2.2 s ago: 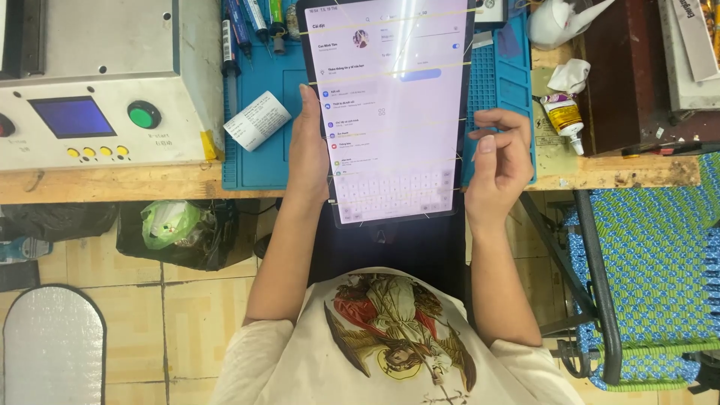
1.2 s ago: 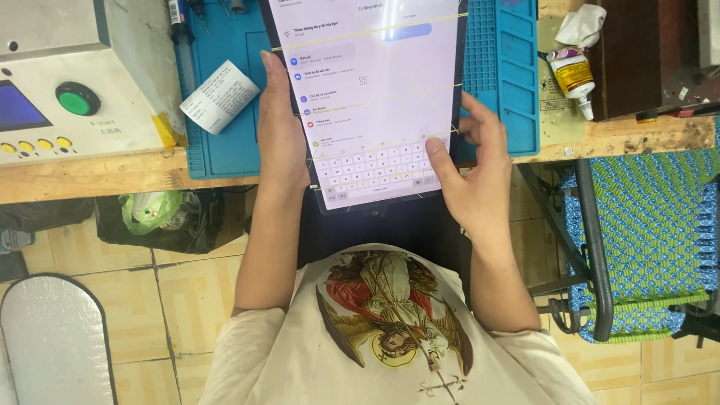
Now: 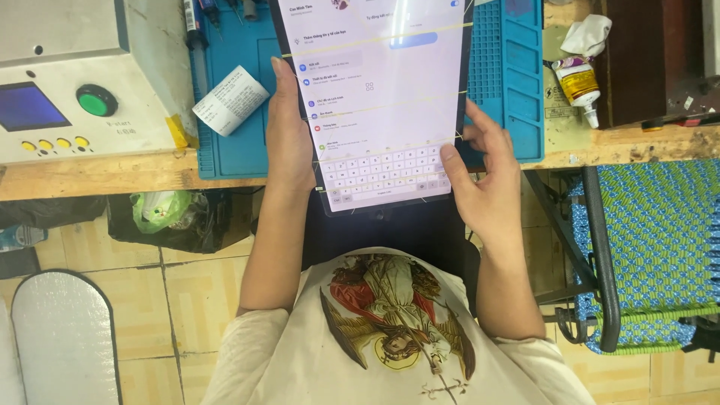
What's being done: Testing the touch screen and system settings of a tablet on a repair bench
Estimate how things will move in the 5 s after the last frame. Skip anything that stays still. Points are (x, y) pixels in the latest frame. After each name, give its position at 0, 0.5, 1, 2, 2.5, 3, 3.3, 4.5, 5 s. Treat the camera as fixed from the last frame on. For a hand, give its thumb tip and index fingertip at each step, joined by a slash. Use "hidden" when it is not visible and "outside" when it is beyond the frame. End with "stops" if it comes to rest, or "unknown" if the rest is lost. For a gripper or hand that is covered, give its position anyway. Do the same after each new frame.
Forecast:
right hand: (449, 147)/(469, 103) (468, 142)/(498, 102) (436, 197)/(441, 153) (406, 216)/(411, 165) (383, 219)/(391, 163) (425, 211)/(432, 157) (433, 201)/(439, 154) (430, 212)/(437, 159) (450, 206)/(457, 145)

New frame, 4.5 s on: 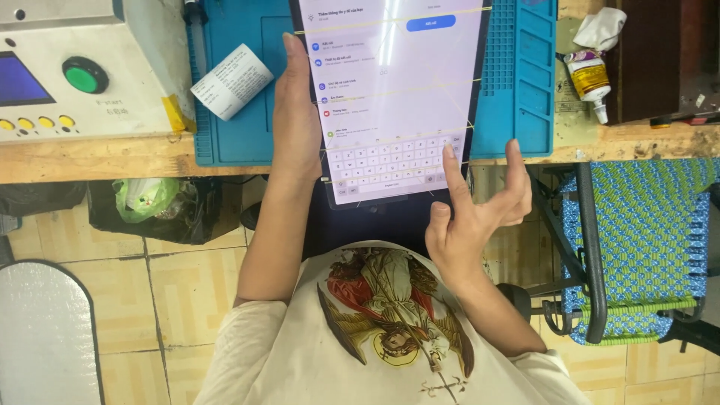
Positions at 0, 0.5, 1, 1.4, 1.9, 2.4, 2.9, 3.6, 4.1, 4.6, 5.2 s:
black tablet with rubber bands: (390, 69) (390, 68) (390, 71) (389, 70) (391, 68) (394, 59) outside outside outside (329, 35) (345, 57)
left hand: (291, 44)/(348, 35) (289, 42)/(339, 26) (291, 42)/(339, 24) (291, 41)/(338, 24) (287, 26)/(339, 32) (289, 12)/(321, 26) outside outside (337, 184)/(320, 173) (378, 219)/(373, 207) (379, 172)/(367, 163)
right hand: (442, 204)/(447, 150) (464, 198)/(470, 136) (417, 128)/(437, 108) (475, 154)/(476, 113) (528, 185)/(501, 153) (548, 81)/(499, 64) (549, 64)/(546, 25) outside outside outside (425, 10)/(408, 44)

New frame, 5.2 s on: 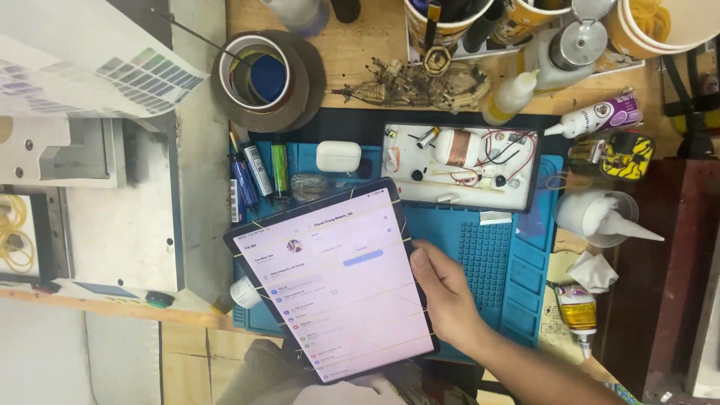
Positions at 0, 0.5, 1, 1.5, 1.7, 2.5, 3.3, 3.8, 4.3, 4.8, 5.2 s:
black tablet with rubber bands: (340, 287) (338, 306) (387, 251) (370, 350) (368, 350) (370, 347) (364, 362) (351, 357) (378, 291) (377, 293) (370, 315)
left hand: (395, 281)/(385, 269) (381, 271)/(362, 257) outside (207, 327)/(302, 292) (200, 326)/(280, 306) (208, 302)/(267, 295) (188, 345)/(263, 328) (208, 310)/(273, 286) (249, 237)/(283, 194) (246, 239)/(285, 201) (226, 265)/(286, 223)
right hand: (417, 252)/(402, 271) (423, 267)/(407, 287) (490, 260)/(467, 237) (490, 345)/(456, 320) (489, 336)/(456, 302) (492, 338)/(463, 323) (512, 351)/(490, 315) (327, 401)/(313, 367) (324, 401)/(308, 353) outside/(313, 343) outside/(323, 339)

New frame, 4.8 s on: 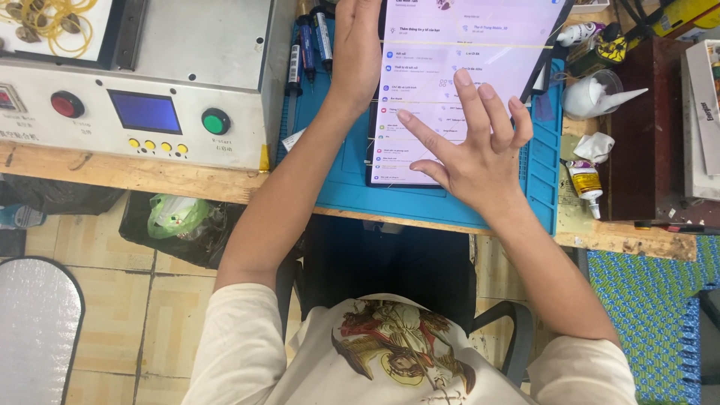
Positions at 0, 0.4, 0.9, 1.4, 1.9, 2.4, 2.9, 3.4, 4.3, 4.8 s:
left hand: outside outside outside/(397, 20) outside/(395, 2) outside/(396, 18) outside/(394, 12) outside/(398, 14) outside/(402, 8) (363, 3)/outside outside
right hand: (408, 170)/(402, 109) (417, 157)/(419, 89) (423, 126)/(424, 57) (424, 140)/(431, 71) (416, 124)/(429, 59) (413, 139)/(418, 74) (406, 141)/(410, 87) (410, 129)/(418, 66) (670, 77)/(607, 88) (639, 63)/(680, 31)

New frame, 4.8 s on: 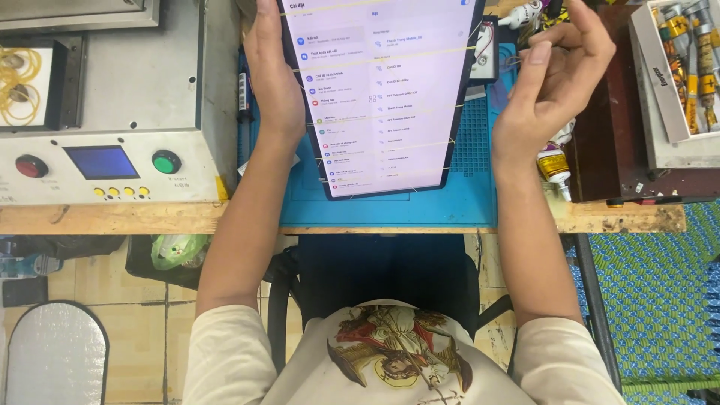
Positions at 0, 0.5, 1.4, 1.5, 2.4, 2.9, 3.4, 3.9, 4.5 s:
left hand: (268, 18)/(292, 15) (267, 8)/(312, 24) (268, 7)/(305, 27) (267, 9)/(307, 27) (269, 5)/(307, 30) (267, 9)/(307, 36) (268, 12)/(297, 12) (267, 9)/(306, 21) (267, 10)/(306, 18)
right hand: (550, 48)/(576, 12) (534, 60)/(540, 12) (535, 51)/(514, 22) (535, 52)/(509, 27) (527, 65)/(521, 22) (470, 92)/(460, 42) (426, 107)/(420, 66) (425, 106)/(417, 65) (402, 129)/(393, 83)

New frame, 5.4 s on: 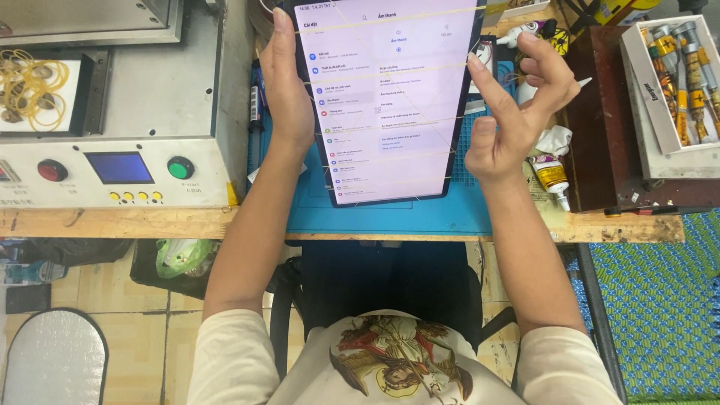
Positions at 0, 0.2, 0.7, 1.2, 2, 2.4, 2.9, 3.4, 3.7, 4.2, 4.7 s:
left hand: (283, 29)/(310, 27) (283, 30)/(313, 33) (283, 29)/(316, 37) (282, 31)/(309, 27) (282, 27)/(319, 27) (282, 27)/(320, 36) (280, 30)/(306, 23) (281, 30)/(309, 24) (281, 33)/(311, 27) (281, 33)/(304, 25) (283, 32)/(317, 56)
right hand: (489, 121)/(470, 61) (489, 119)/(471, 60) (488, 118)/(472, 58) (488, 114)/(473, 59) (484, 97)/(487, 37) (465, 84)/(466, 30) (491, 103)/(492, 32) (472, 102)/(478, 39) (460, 105)/(465, 37) (471, 90)/(473, 30) (517, 85)/(526, 19)

